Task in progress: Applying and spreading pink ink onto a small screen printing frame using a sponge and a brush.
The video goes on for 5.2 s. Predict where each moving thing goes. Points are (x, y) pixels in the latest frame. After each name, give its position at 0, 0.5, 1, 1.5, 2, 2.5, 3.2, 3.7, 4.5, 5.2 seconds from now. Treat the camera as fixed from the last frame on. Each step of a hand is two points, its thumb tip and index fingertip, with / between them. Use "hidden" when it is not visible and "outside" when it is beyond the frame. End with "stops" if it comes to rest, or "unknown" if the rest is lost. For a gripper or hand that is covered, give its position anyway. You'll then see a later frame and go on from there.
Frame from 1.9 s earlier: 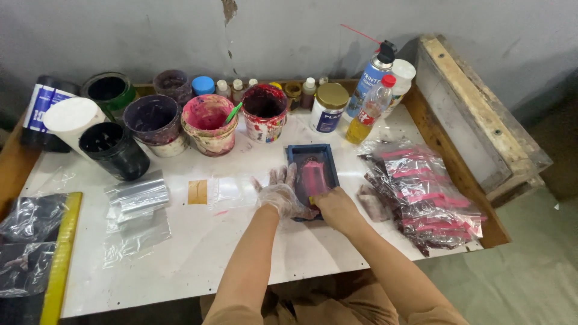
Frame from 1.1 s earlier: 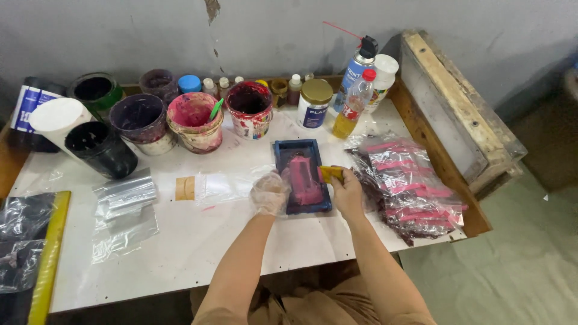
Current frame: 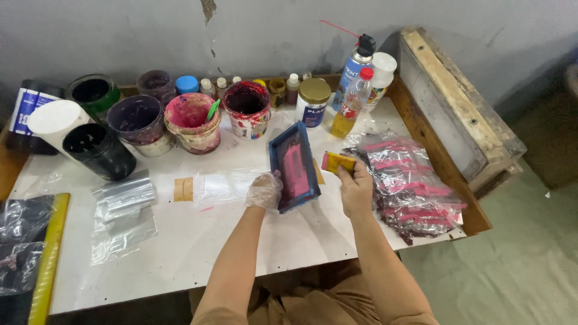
small blue screen printing frame: (294, 168) (286, 164) (298, 173) (300, 177) (303, 175) (302, 173) (305, 168) (327, 158) (271, 176) (276, 173)
yellow sponge squeegee: (339, 164) (339, 169) (315, 168) (301, 184) (305, 194) (305, 194) (308, 188) (340, 183) (275, 197) (276, 196)
left hand: (279, 170)/(274, 180) (275, 171)/(272, 178) (280, 173)/(274, 180) (284, 167)/(274, 172) (246, 170)/(241, 171) (237, 181)/(231, 175) (235, 180)/(230, 173) (232, 180)/(227, 173) (237, 181)/(234, 182) (261, 188)/(249, 186)
right hand: (340, 167)/(342, 155) (340, 171)/(342, 161) (314, 171)/(315, 159) (309, 186)/(303, 181) (311, 210)/(316, 202) (314, 207)/(315, 197) (317, 204)/(317, 194) (338, 194)/(344, 185) (284, 211)/(284, 204) (284, 208)/(284, 203)

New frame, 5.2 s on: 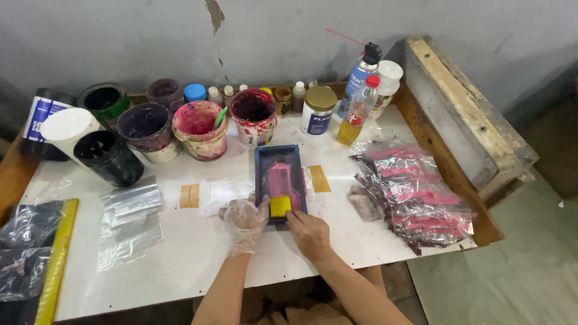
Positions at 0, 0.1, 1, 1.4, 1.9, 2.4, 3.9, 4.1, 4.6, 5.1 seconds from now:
small blue screen printing frame: (280, 183) (279, 182) (279, 184) (279, 185) (280, 186) (280, 185) (280, 189) (279, 190) (278, 193) (275, 194)
yellow sponge squeegee: (280, 206) (280, 206) (280, 206) (280, 206) (280, 206) (280, 206) (283, 211) (282, 213) (280, 195) (279, 193)
left hand: (265, 199)/(253, 196) (263, 199)/(253, 195) (261, 201)/(252, 199) (261, 201)/(253, 198) (261, 201)/(254, 198) (261, 201)/(253, 198) (272, 229)/(260, 178) (271, 228)/(262, 179) (269, 230)/(261, 181) (256, 224)/(259, 182)
right hand: (288, 220)/(288, 214) (288, 220)/(287, 214) (286, 221)/(287, 214) (287, 221)/(288, 214) (288, 222)/(289, 214) (288, 222)/(288, 214) (288, 222)/(284, 211) (288, 222)/(285, 212) (283, 188)/(282, 188) (276, 166)/(284, 185)

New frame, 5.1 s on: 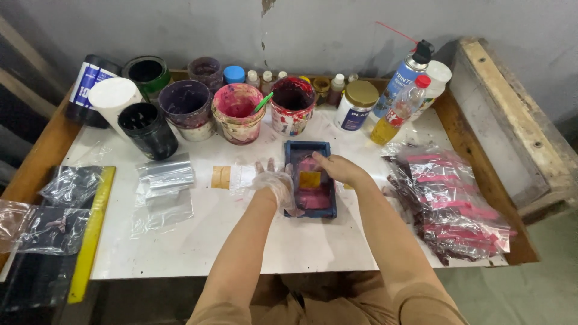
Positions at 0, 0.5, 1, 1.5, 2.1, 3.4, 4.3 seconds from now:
yellow sponge squeegee: (311, 179) (307, 184) (308, 170) (308, 160) (307, 162) (305, 193) (307, 159)
left hand: (288, 206)/(294, 165) (288, 196)/(294, 164) (286, 193)/(295, 164) (285, 195)/(295, 164) (292, 205)/(293, 164) (288, 202)/(294, 164) (290, 198)/(296, 164)
right hand: (313, 151)/(316, 172) (310, 182)/(317, 177) (315, 170)/(319, 168) (312, 157)/(316, 158) (313, 160)/(314, 166) (312, 192)/(315, 197) (313, 155)/(313, 159)

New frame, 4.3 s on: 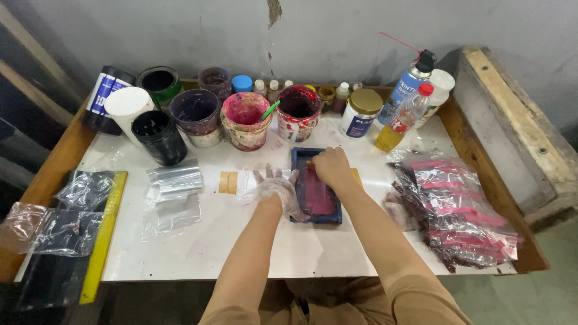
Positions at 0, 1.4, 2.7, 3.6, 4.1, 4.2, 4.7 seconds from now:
small blue screen printing frame: (316, 185) (314, 186) (314, 182) (311, 180) (312, 181) (313, 180) (333, 168)
yellow sponge squeegee: (312, 164) (310, 186) (316, 210) (317, 209) (317, 209) (317, 209) (340, 195)
left hand: (295, 202)/(301, 169) (294, 208)/(300, 170) (304, 205)/(285, 168) (270, 182)/(260, 175) (265, 182)/(262, 178) (264, 183)/(262, 178) (262, 179)/(245, 170)
right hand: (318, 160)/(318, 165) (315, 182)/(317, 187) (319, 225)/(322, 206) (333, 209)/(339, 204) (332, 207)/(337, 204) (332, 207)/(337, 204) (353, 199)/(350, 198)

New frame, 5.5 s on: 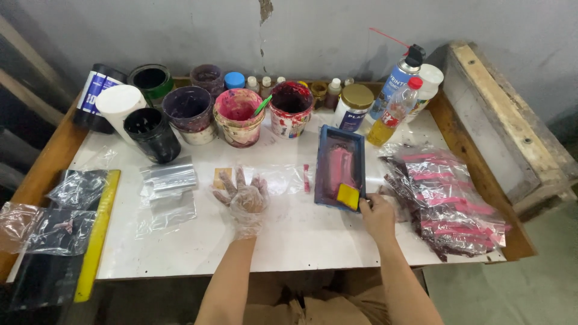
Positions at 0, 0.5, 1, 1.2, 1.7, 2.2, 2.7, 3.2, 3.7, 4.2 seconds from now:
small blue screen printing frame: (340, 168) (350, 166) (316, 176) (310, 179) stops
yellow sponge squeegee: (348, 196) (356, 195) (324, 203) (318, 206) stops
left hand: (261, 181)/(257, 175) (263, 181)/(258, 176) (262, 181)/(256, 173) (261, 182)/(260, 176) (263, 183)/(259, 178) (262, 183)/(258, 178) (263, 183)/(258, 178) (264, 184)/(258, 178) (308, 208)/(287, 175) (299, 191)/(297, 171)
right hand: (363, 200)/(364, 198) (370, 200)/(375, 198) (339, 206)/(342, 203) (333, 208)/(336, 205) (330, 206)/(334, 204) (332, 206)/(335, 204) (332, 206)/(334, 204) (330, 204)/(336, 202) (312, 216)/(319, 201) (318, 216)/(318, 205)

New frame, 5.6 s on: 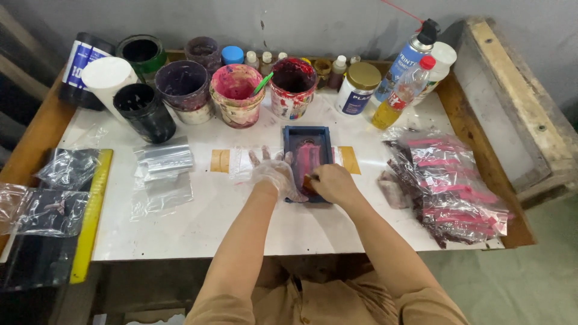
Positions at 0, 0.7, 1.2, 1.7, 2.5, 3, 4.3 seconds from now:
yellow sponge squeegee: (310, 183) (306, 151) (304, 153) (303, 149) (306, 183) (316, 149) (310, 152)
left hand: (297, 199)/(290, 153) (294, 197)/(291, 153) (287, 182)/(293, 153) (286, 184)/(292, 152) (294, 198)/(290, 154) stops
right hand: (314, 180)/(314, 180) (313, 148)/(311, 145) (308, 158)/(307, 156) (307, 149)/(310, 150) (315, 190)/(312, 186) (322, 150)/(322, 148) (317, 152)/(319, 152)

